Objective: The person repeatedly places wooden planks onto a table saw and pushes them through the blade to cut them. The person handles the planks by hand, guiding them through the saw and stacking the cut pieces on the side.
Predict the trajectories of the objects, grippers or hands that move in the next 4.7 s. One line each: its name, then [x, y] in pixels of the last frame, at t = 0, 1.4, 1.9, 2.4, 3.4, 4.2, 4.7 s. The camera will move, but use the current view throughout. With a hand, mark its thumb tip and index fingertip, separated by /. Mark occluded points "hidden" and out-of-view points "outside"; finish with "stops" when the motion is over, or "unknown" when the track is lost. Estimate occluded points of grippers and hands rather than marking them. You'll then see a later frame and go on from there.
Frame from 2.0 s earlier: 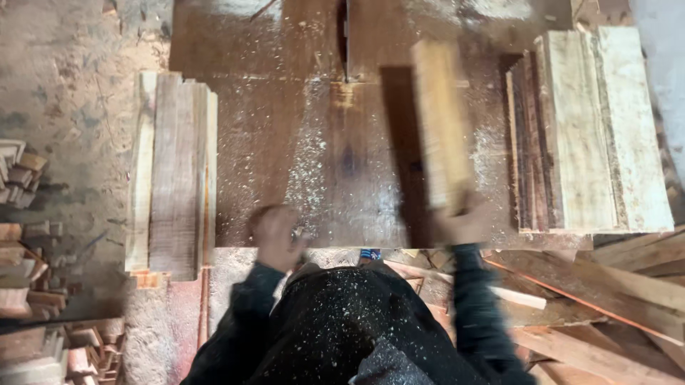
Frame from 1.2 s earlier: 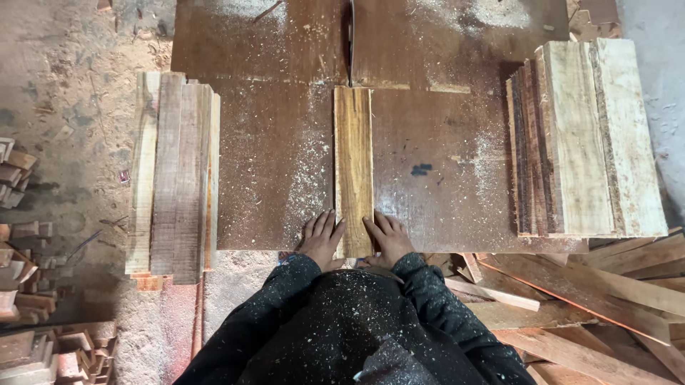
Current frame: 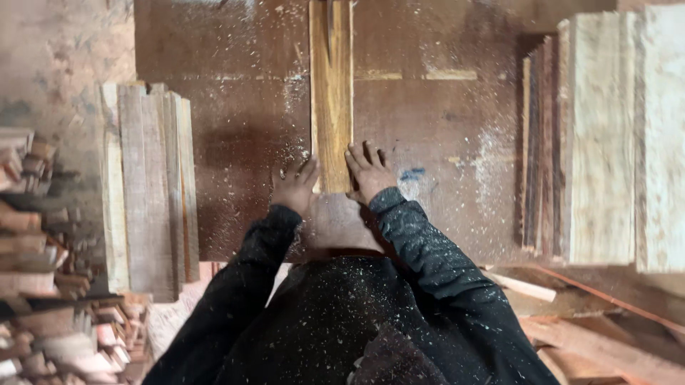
golden-brown wooden plank: [332, 94] outside [264, 71] [226, 198] [84, 176] [144, 184] [144, 184]
golden-brown wooden strip: hidden outside [381, 49] [369, 197] [232, 288] [123, 186] [123, 186]
left hand: [320, 198]/[317, 163] [256, 70]/[256, 41] [271, 153]/[253, 146] [263, 217]/[241, 195] [192, 186]/[144, 162] [262, 197]/[228, 175] [292, 216]/[271, 195]
right hand: [352, 198]/[349, 150] [362, 50]/[365, 1] [408, 153]/[425, 108] [404, 203]/[412, 167] [313, 206]/[312, 192] [352, 193]/[356, 165] [350, 203]/[357, 165]

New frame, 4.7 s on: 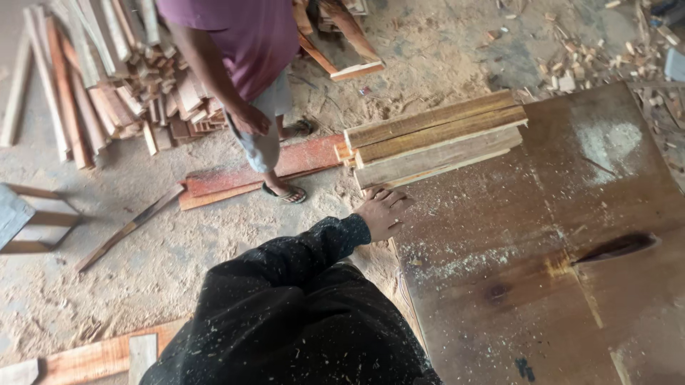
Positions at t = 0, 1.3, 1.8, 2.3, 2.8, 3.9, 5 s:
whitish wooden plank: hidden [442, 287] [479, 249] [486, 247] [534, 230] [560, 209] [587, 188]
left hand: [398, 226]/[411, 200] [393, 240]/[430, 233] [385, 237]/[411, 243] [388, 254]/[421, 243] [417, 241]/[459, 224] [450, 222]/[480, 213] [491, 195]/[511, 186]
right hand: [429, 273]/[466, 264] [377, 309]/[417, 288] [384, 291]/[430, 275] [388, 283]/[437, 272] [432, 271]/[482, 253] [476, 249]/[502, 235] [505, 219]/[533, 206]

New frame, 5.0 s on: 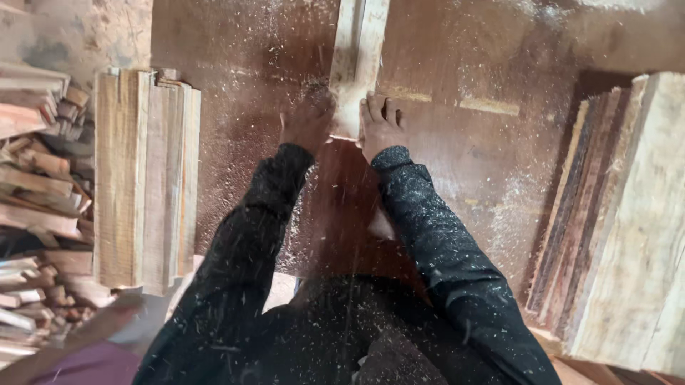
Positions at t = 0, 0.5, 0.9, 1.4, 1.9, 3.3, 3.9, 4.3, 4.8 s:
whitish wooden plank: [358, 53] outside outside [288, 164] [229, 183] [124, 181] [139, 199] stops
whitish wooden strip: hidden hidden outside [421, 186] [414, 232] [192, 198] stops
pale grained wooden plank: [637, 219] [637, 219] [637, 219] [637, 219] [637, 219] [637, 219] outside outside [410, 201]
left hand: [335, 131]/[336, 104] [333, 91]/[343, 61] [312, 70]/[304, 44] [287, 251]/[259, 217] [231, 251]/[212, 233] [154, 239]/[125, 219] [190, 266]/[160, 250] [307, 284]/[292, 266] [349, 338]/[344, 280]
right hand: [361, 141]/[364, 102] [371, 91]/[372, 52] [421, 61]/[440, 31] [417, 275]/[445, 250] [402, 266]/[415, 248] [420, 289]/[425, 275] [617, 337]/outside [643, 341]/[670, 354] [400, 307]/[406, 301]

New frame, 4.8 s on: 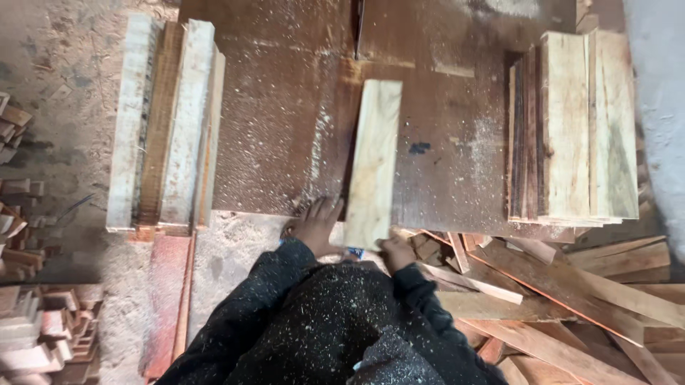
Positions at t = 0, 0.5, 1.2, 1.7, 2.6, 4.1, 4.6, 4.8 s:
pale grained wooden plank: [374, 164] [349, 159] [357, 137] [356, 102] [356, 69] [348, 50] [349, 37] [349, 33]
left hand: [347, 253]/[335, 200] [334, 250]/[331, 201] [333, 220]/[338, 175] [338, 186]/[341, 142] [333, 141]/[339, 116] [323, 100]/[335, 77] [338, 85]/[334, 64] [330, 76]/[332, 50]
right hand: [382, 249]/[386, 244] [359, 246]/[357, 206] [364, 224]/[371, 181] [366, 187]/[371, 145] [370, 142]/[366, 118] [360, 99]/[359, 76] [361, 81]/[360, 55] [359, 73]/[360, 48]

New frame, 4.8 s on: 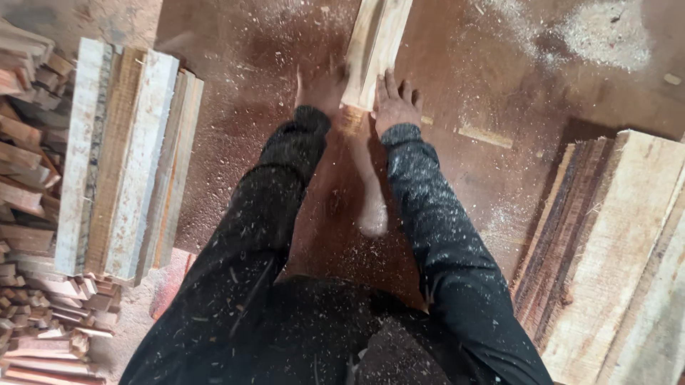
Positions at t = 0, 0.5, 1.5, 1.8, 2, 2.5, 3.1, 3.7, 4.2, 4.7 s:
pale grained wooden plank: [376, 45] [314, 7] [200, 211] [93, 172] [70, 178] [99, 199] stops
pale grained wooden strip: hidden [435, 13] [404, 257] [312, 277] [205, 213] [135, 201] stops
cream wooden plank: [612, 257] [612, 257] [612, 257] [612, 257] [612, 257] [612, 257] [612, 257] [652, 265] [414, 213] [351, 211]
left hand: [335, 103]/[346, 67] [291, 62]/[277, 39] [220, 261]/[200, 235] [131, 212]/[105, 188] [120, 221]/[78, 193] [129, 233]/[89, 195] [129, 244]/[94, 213] [218, 273]/[183, 245] [297, 320]/[298, 273] [310, 315]/[322, 270]
right hand: [372, 110]/[383, 73] [429, 103]/[455, 70] [400, 296]/[424, 270] [315, 313]/[343, 290] [225, 261]/[254, 237] [124, 306]/[123, 273] [395, 299]/[435, 290] [566, 361]/[598, 366] [407, 306]/[414, 297] [326, 312]/[343, 274]

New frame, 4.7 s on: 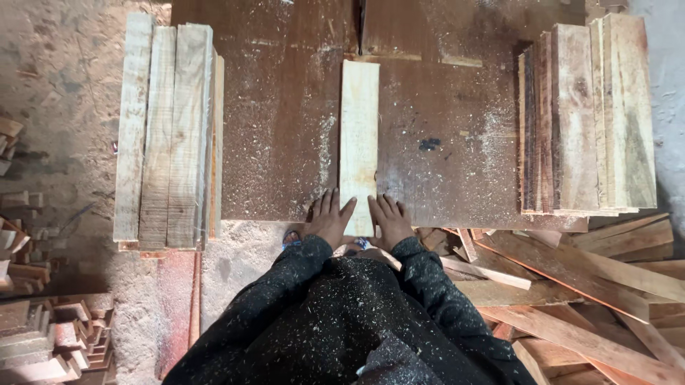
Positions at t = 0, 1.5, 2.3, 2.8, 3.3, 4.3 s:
cream wooden plank: [359, 148] [422, 132] [418, 118] [359, 185] [364, 184] [372, 141]
left hand: [355, 243]/[353, 197] [299, 190]/[284, 170] [361, 200]/[359, 200] [343, 250]/[339, 221] [358, 271]/[356, 218] [352, 239]/[352, 202]
right hand: [366, 241]/[372, 195] [445, 160]/[436, 127] [427, 137]/[428, 111] [360, 202]/[393, 179] [360, 281]/[370, 235] [380, 242]/[379, 195]

